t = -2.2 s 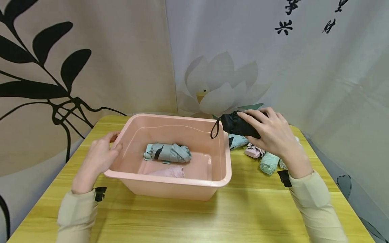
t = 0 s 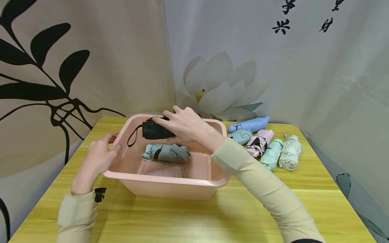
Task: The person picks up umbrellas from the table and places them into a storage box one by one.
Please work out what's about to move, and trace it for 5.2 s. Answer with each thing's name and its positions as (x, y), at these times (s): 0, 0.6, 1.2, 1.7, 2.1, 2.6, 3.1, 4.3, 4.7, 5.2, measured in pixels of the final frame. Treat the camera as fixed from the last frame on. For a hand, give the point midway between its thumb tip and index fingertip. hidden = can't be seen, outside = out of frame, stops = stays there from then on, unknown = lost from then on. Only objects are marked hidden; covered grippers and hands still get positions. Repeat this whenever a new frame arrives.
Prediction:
black folded umbrella: (165, 128) (163, 139) (163, 144) (163, 144) (164, 146) (164, 146) (164, 148) (163, 165) stops
right hand: (154, 131) (152, 142) (153, 146) (153, 147) (153, 147) (150, 147) (151, 145) (173, 122) (205, 122) (251, 127)

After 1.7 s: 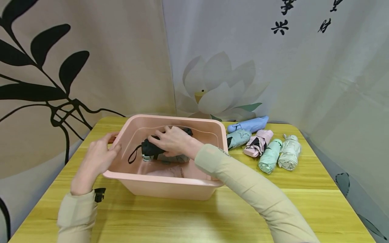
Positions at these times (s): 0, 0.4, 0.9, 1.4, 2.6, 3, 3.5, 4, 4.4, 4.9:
black folded umbrella: (163, 144) (163, 146) (163, 146) (163, 148) (162, 165) stops
right hand: (152, 147) (153, 147) (150, 147) (151, 145) (172, 122) (204, 122) (250, 127) (280, 139) (286, 143) (287, 147)

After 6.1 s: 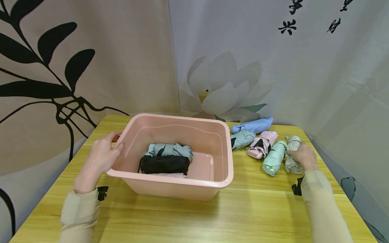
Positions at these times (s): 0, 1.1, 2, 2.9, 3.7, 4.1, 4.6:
white folded umbrella: (294, 155) (291, 132) (271, 118) (254, 106) (222, 103) (203, 101) (179, 109)
right hand: (290, 149) (288, 134) (272, 123) (259, 111) (226, 105) (208, 104) (183, 110)

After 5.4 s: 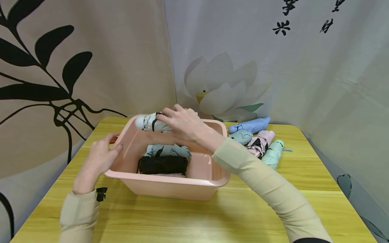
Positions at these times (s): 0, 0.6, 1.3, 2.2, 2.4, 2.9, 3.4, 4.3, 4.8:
white folded umbrella: (160, 123) (158, 130) (161, 143) (164, 147) stops
right hand: (161, 121) (151, 133) (157, 141) (155, 144) (154, 140) (158, 130) (182, 122) (225, 127) (228, 134)

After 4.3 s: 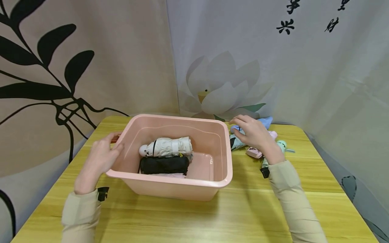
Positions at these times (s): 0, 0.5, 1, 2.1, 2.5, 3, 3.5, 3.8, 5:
teal and black folded umbrella: (239, 140) (239, 140) (239, 140) (240, 141) (239, 140) (240, 140) (240, 140) (241, 139) (242, 133)
right hand: (227, 127) (230, 134) (229, 141) (229, 142) (229, 142) (228, 142) (228, 142) (229, 141) (233, 133)

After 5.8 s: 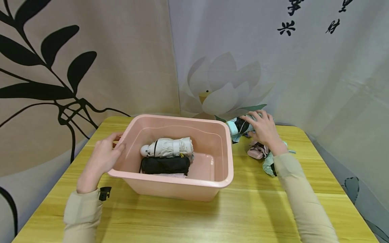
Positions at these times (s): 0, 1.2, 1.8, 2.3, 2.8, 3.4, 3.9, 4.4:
teal and black folded umbrella: (246, 125) (248, 105) (243, 101) (234, 101) (219, 102) (196, 107) (182, 111) (171, 117)
right hand: (240, 125) (244, 105) (240, 100) (231, 100) (215, 103) (192, 107) (177, 113) (166, 119)

